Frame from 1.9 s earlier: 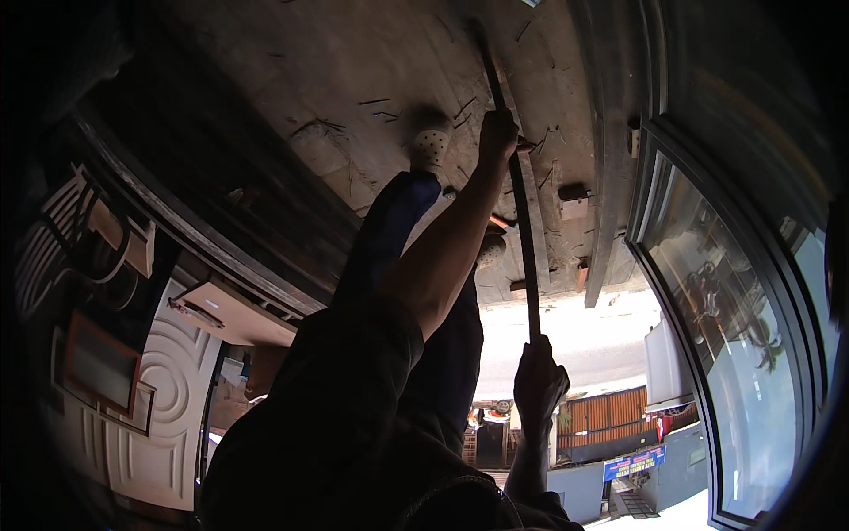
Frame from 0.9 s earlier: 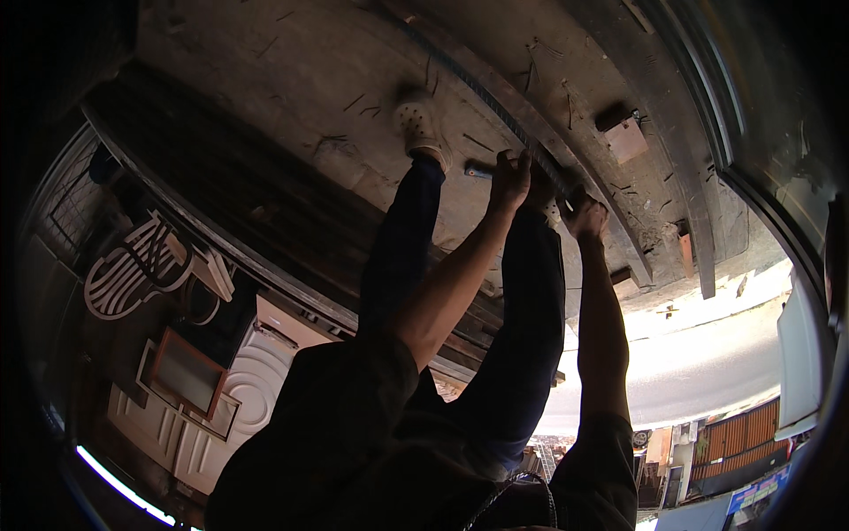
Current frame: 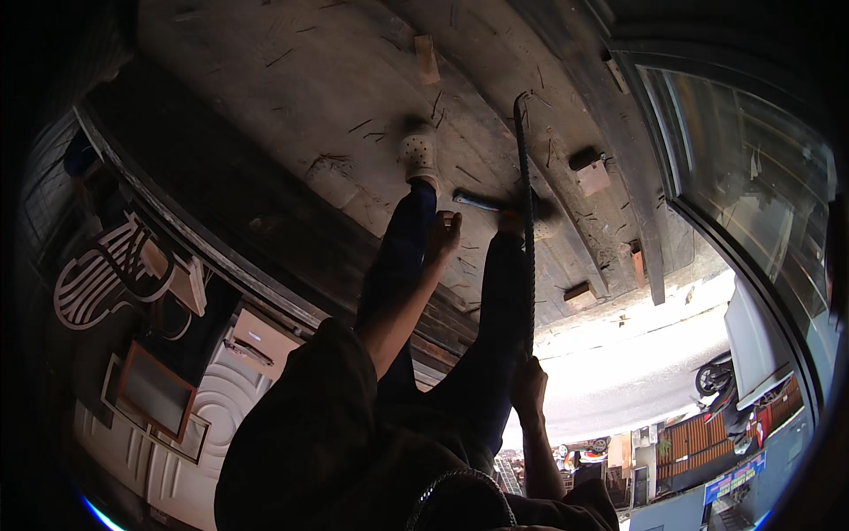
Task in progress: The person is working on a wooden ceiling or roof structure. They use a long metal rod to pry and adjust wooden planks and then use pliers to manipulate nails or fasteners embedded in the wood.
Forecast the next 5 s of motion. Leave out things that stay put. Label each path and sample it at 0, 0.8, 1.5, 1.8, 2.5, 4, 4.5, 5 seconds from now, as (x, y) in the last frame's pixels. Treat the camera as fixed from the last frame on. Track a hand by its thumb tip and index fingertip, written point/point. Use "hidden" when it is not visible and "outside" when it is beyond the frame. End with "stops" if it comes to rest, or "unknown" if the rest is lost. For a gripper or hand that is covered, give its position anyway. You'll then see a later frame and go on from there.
long ribbed steel crowbar: (528, 232) (434, 244) (370, 54) (357, 37) (327, 24) outside outside outside
small reddish-brown wood block: (426, 60) (400, 50) outside outside outside outside hidden hidden
left hand: (458, 214)/(452, 215) (419, 69)/(401, 70) outside outside outside outside outside outside
right hand: (519, 359)/(520, 370) (444, 372)/(448, 382) (329, 210)/(338, 210) (265, 149)/(265, 161) (152, 191)/(154, 205) outside/(282, 1) outside (321, 19)/(347, 23)

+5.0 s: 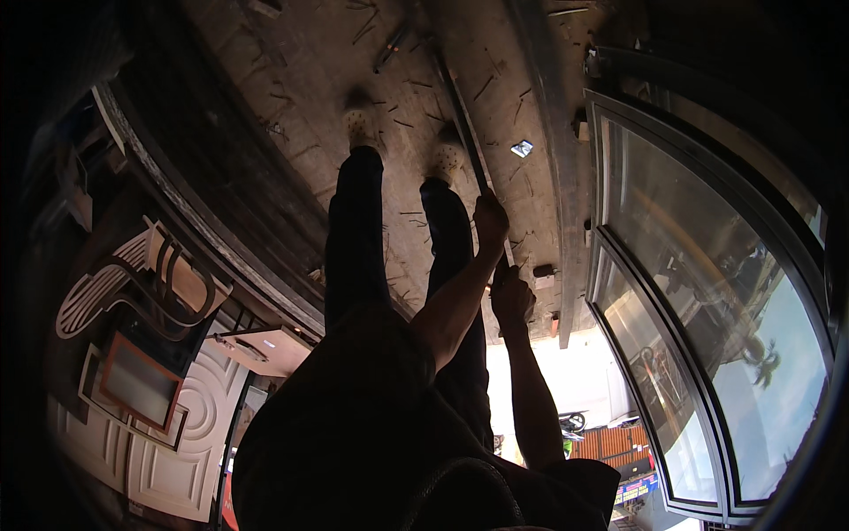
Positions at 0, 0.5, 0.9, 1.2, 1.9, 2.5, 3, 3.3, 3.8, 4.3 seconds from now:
long ribbed steel crowbar: (478, 173) (480, 183) (480, 181) (476, 181) (477, 171) (482, 170) (482, 164) (470, 163) (457, 181) (456, 172)
left hand: (492, 194)/(493, 203) (487, 194)/(490, 206) (489, 195)/(491, 201) (484, 196)/(489, 209) (494, 194)/(494, 196) (495, 190)/(494, 186) (496, 188)/(498, 186) (452, 182)/(460, 185) (433, 69)/(424, 67) (403, 51)/(404, 52)
right hand: (499, 269)/(509, 279) (497, 266)/(506, 277) (495, 263)/(504, 273) (490, 266)/(499, 275) (505, 259)/(513, 266) (505, 250)/(514, 251) (506, 244)/(512, 250) (490, 261)/(498, 256) (484, 298)/(492, 300) (482, 308)/(491, 310)

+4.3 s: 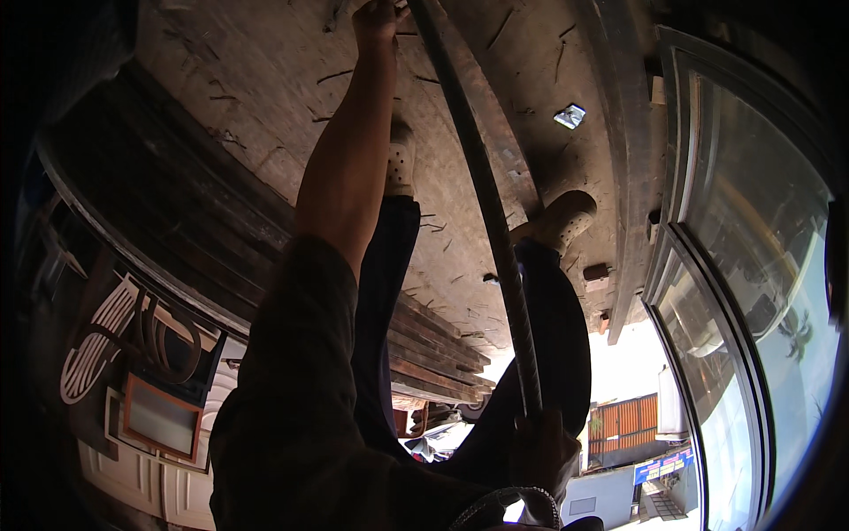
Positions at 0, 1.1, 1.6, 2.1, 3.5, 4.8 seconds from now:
long ribbed steel crowbar: (480, 173) (486, 184) (480, 195) (456, 193) (459, 187) (471, 179)
left hand: outside outside outside outside (486, 267)/(488, 275) (494, 251)/(499, 258)
right hand: (521, 420)/(536, 425) (512, 409)/(524, 415) (502, 421)/(517, 424) (478, 390)/(492, 401) (475, 343)/(494, 332) (486, 310)/(502, 300)

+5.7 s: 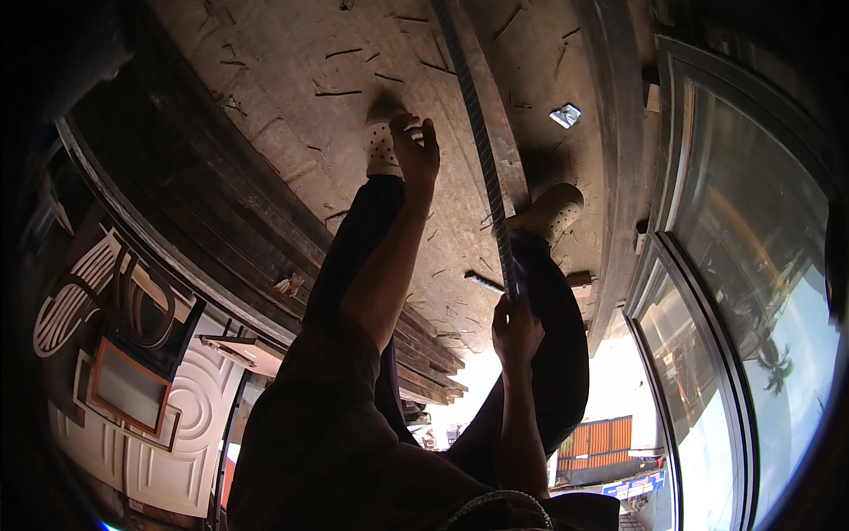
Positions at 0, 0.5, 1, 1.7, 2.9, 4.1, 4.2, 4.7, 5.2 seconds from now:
long ribbed steel crowbar: (480, 139) (451, 171) (463, 158) (459, 133) (437, 132) (524, 166) (523, 166) (469, 147) (459, 112)
left hand: (430, 121)/(410, 113) outside outside (477, 203)/(484, 229) outside outside outside outside (385, 4)/(388, 9)
right hand: (504, 300)/(511, 309) (465, 376)/(475, 385) (473, 356)/(482, 364) (490, 301)/(500, 313) (466, 287)/(474, 298) (582, 449)/(580, 456) (578, 448)/(577, 455) (504, 341)/(511, 353) (478, 261)/(486, 271)

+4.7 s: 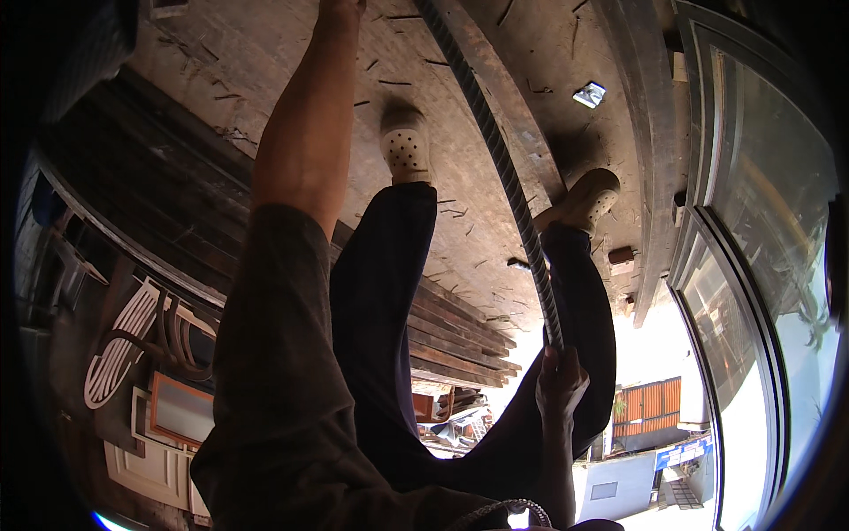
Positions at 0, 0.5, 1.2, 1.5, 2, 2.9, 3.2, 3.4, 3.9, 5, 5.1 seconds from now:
long ribbed steel crowbar: (497, 149) (481, 112) (454, 88) (424, 120) (442, 173) (467, 277) (581, 254) (597, 220) (594, 180) (598, 78) (528, 24)
left hand: outside (375, 7)/(379, 11) (437, 63)/(456, 83) (423, 124)/(449, 147) (437, 118)/(453, 135) (361, 163)/(359, 146) (431, 62)/(416, 51) (505, 37)/(498, 6) (520, 12)/(513, 1) (154, 70)/(160, 83) (147, 40)/(147, 54)
right hand: (551, 349)/(557, 360) (519, 260)/(528, 268) (488, 224)/(511, 213) (475, 257)/(497, 246) (448, 293)/(445, 310) (458, 405)/(452, 393) (561, 394)/(552, 372) (576, 404)/(588, 360) (595, 402)/(602, 381) (727, 343)/(723, 357) (749, 322)/(737, 346)

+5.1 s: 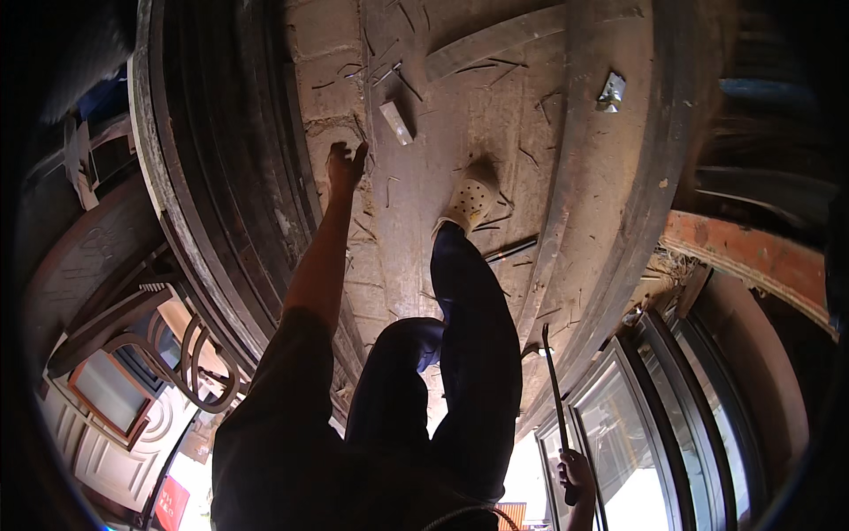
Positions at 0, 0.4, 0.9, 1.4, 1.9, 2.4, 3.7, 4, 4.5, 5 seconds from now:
long ribbed steel crowbar: (557, 398) (530, 384) (526, 398) (534, 405) (532, 404) (522, 404) (527, 384) (519, 379) (526, 376) (521, 368)
pale tapered wood wedge: (395, 122) (398, 134) (477, 238) (499, 293) (527, 300) (529, 292) (522, 298) (539, 309) stops
left hand: (368, 148)/(345, 143) (392, 112)/(374, 112) (468, 238)/(463, 231) (502, 313)/(484, 293) (527, 320)/(521, 304) (531, 303)/(524, 286) (523, 289)/(523, 282) (521, 326)/(518, 323) (523, 407)/(527, 419) (521, 396)/(520, 405)
right hand: (565, 455)/(563, 458) (520, 441)/(511, 440) (500, 449)/(496, 441) (519, 468)/(520, 471) (517, 474)/(519, 474) (502, 472)/(504, 471) (514, 480)/(524, 469) (504, 460)/(508, 457) (513, 454)/(516, 458) (511, 441)/(514, 445)

